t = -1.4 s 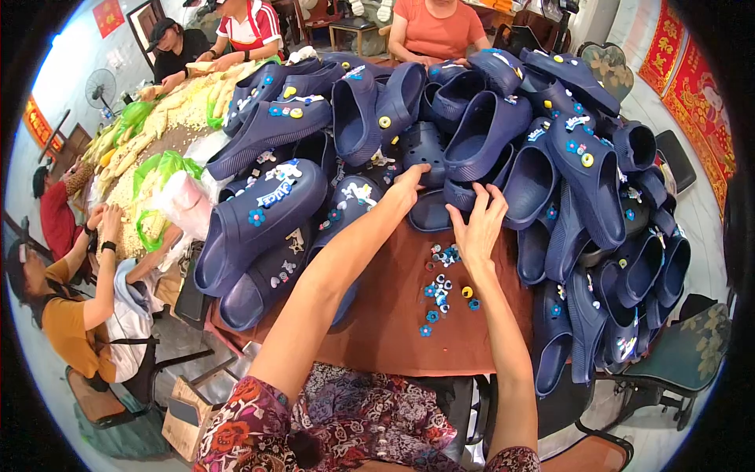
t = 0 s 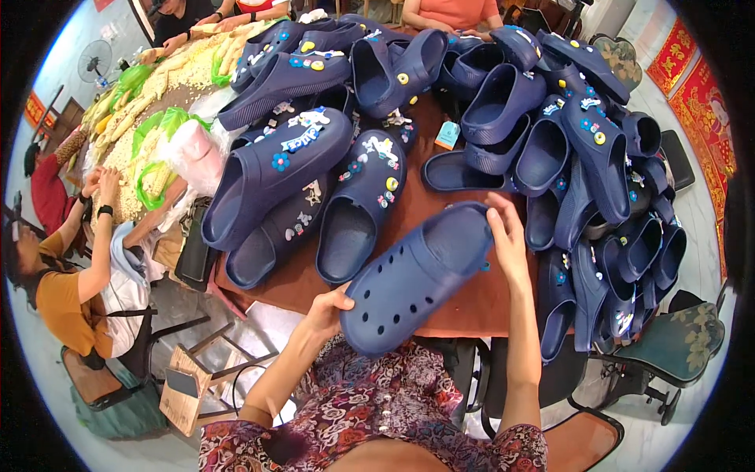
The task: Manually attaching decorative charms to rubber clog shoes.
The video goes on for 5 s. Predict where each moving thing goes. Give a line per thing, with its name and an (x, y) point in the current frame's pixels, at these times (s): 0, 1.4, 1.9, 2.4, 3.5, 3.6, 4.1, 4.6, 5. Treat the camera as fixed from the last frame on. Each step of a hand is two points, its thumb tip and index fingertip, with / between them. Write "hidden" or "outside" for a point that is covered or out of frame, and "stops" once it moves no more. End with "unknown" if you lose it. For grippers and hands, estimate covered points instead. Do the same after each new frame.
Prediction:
navy rubber clog: (415, 278) (399, 282) (397, 280) (396, 276) (399, 287) stops
round yellow charm: (483, 253) (483, 253) (483, 253) (483, 253) (483, 253) (483, 253) (483, 253) (487, 254) (448, 241)
left hand: (349, 301)/(377, 274) (367, 315)/(364, 284) (357, 318)/(360, 298) (421, 308)/(409, 282) (393, 296)/(401, 286) (393, 285)/(403, 277) (399, 265)/(411, 259) (399, 259)/(416, 249) (405, 259)/(420, 251)
right hand: (486, 213)/(489, 198) (383, 345)/(414, 326) (450, 311)/(459, 298) (448, 261)/(450, 251) (471, 235)/(472, 223) (488, 237)/(486, 230) (497, 256)/(497, 249) (486, 261)/(490, 255) (448, 250)/(447, 243)

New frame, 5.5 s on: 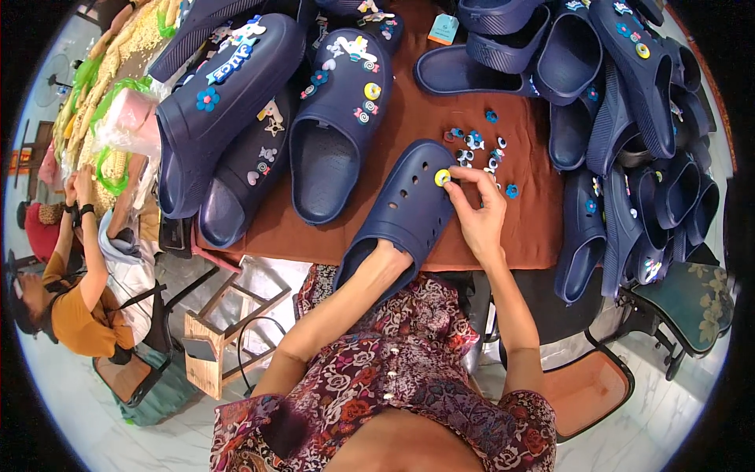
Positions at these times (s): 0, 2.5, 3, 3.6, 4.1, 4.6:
right hand: (447, 185)/(452, 174) (443, 183)/(453, 148) (436, 182)/(445, 150) (443, 185)/(450, 173) (451, 184)/(450, 166) (450, 185)/(453, 171)

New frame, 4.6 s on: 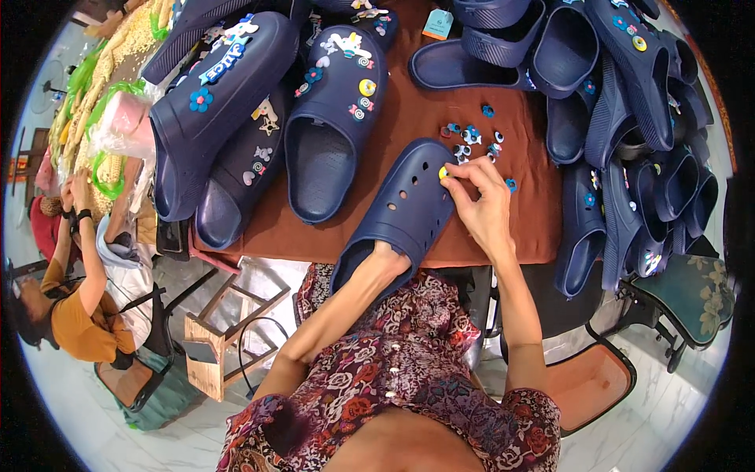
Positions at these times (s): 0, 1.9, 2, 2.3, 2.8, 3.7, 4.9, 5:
blue and white character charm: hidden (493, 185) (492, 186) (452, 220) (441, 219) (443, 217) (442, 224) (442, 224)
left hand: (391, 202)/(413, 196) (385, 210)/(401, 200) (385, 210)/(401, 200) (389, 213)/(406, 201) (392, 217)/(405, 205) (390, 230)/(398, 211) (405, 240)/(403, 219) (407, 239)/(404, 219)
right hand: (448, 181)/(451, 167) (482, 184)/(487, 174) (481, 185)/(486, 175) (439, 214)/(437, 207) (432, 215)/(436, 210) (433, 217)/(432, 207) (506, 186)/(516, 177) (509, 184)/(516, 177)

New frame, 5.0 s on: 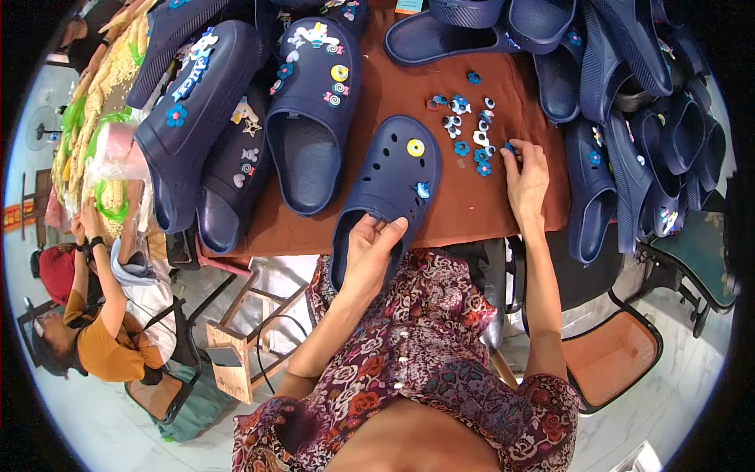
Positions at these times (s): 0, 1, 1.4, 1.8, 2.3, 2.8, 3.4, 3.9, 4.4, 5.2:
navy rubber clog: (387, 201) (385, 199) (385, 200) (386, 199) (390, 204) (394, 200) (392, 201) (397, 207) (389, 213) (395, 218)
blue flower charm: (510, 150) (415, 218) (412, 222) (411, 219) (418, 222) (413, 255) stops
pink and white charm: (480, 138) (480, 138) (480, 138) (480, 138) (480, 138) (481, 138) (482, 136) (485, 137) (431, 190) (442, 194)
left hand: (404, 219)/(400, 199) (405, 228)/(408, 210) (408, 232)/(410, 213) (410, 235)/(408, 211) (412, 236)/(410, 213) (366, 198)/(386, 186) (361, 181)/(389, 163) (384, 220)/(402, 183) (408, 234)/(419, 200) (405, 238)/(422, 208)
right hand: (508, 151)/(515, 143) (423, 216)/(423, 208) (420, 220)/(424, 215) (417, 218)/(423, 215) (430, 217)/(428, 210) (486, 146)/(488, 137) (483, 141)/(489, 134) (492, 138)/(490, 132) (442, 189)/(437, 178) (448, 195)/(453, 184)

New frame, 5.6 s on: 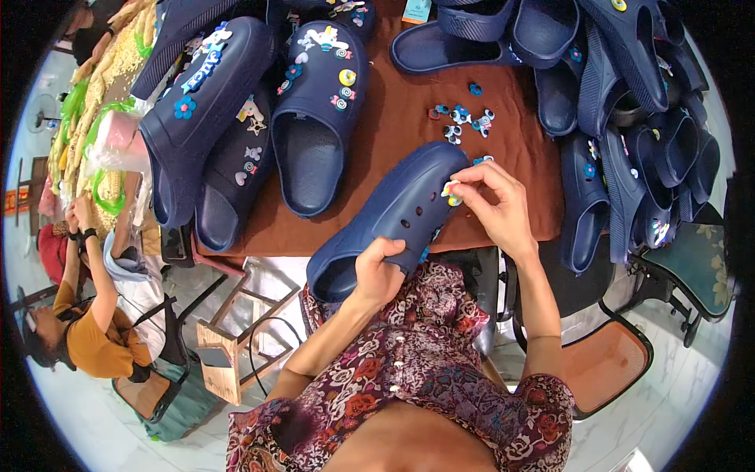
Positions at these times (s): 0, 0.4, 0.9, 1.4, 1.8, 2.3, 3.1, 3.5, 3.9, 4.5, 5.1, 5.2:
navy rubber clog: (390, 222) (384, 225) (383, 234) (379, 237) (390, 229) (388, 229) (390, 228) (390, 228) (385, 230) (382, 234) stops
pink and white charm: (449, 189) (448, 194) (454, 206) (455, 205) (442, 191) (435, 183) (433, 176) stops
blue flower charm: hidden hidden hidden hidden hidden hidden (483, 174) (487, 173) (461, 182) (407, 200) (412, 214) (412, 214)
left hand: (396, 243)/(418, 210) (407, 251)/(415, 221) (421, 268)/(419, 246) (421, 273)/(420, 247) (395, 247)/(411, 213) (388, 223)/(403, 209) (381, 207)/(398, 202) (379, 205)/(399, 200) (381, 214)/(399, 208) (387, 219)/(399, 211) (400, 228)/(409, 215) (403, 229)/(411, 215)
right hand: (456, 188)/(457, 180) (452, 196)/(457, 186) (463, 209)/(465, 197) (459, 209)/(467, 193) (448, 193)/(454, 165) (438, 187)/(442, 163) (479, 181)/(485, 166) (486, 183)/(491, 171) (437, 207)/(438, 195) (422, 215)/(421, 202) (422, 220)/(425, 204) (423, 221)/(427, 206)

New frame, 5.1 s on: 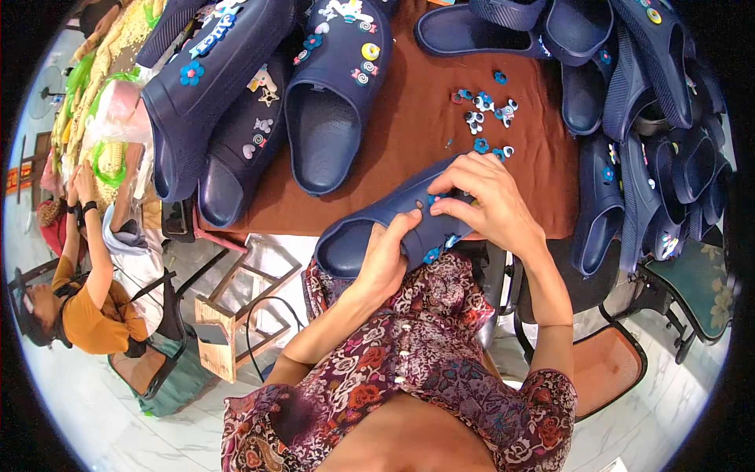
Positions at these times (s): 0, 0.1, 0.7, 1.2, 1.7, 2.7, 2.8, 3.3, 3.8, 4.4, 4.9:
navy rubber clog: (396, 219) (396, 220) (401, 222) (398, 220) (401, 211) (402, 206) (406, 202) (415, 196) stops
blue flower charm: (434, 201) (434, 201) (444, 205) (438, 198) (425, 180) stops
small white heart charm: (507, 151) (507, 151) (507, 151) (507, 151) (507, 151) hidden hidden (517, 156) (451, 214) (450, 215) (445, 207)
left hand: (415, 214)/(424, 201) (419, 215)/(426, 201) (420, 225)/(422, 211) (420, 211)/(426, 199) (398, 199)/(410, 192) (390, 196)/(405, 185) (396, 198)/(409, 186) (400, 196)/(415, 186) (440, 228)/(440, 206) (443, 233)/(442, 206) (437, 226)/(443, 205)
right hand: (440, 207)/(444, 191) (440, 209)/(446, 193) (441, 216)/(435, 184) (441, 199)/(438, 183) (506, 156)/(506, 143) (509, 154)/(511, 143) (510, 155)/(511, 144) (520, 158)/(523, 151) (458, 214)/(455, 202) (457, 216)/(455, 204) (449, 219)/(451, 202)

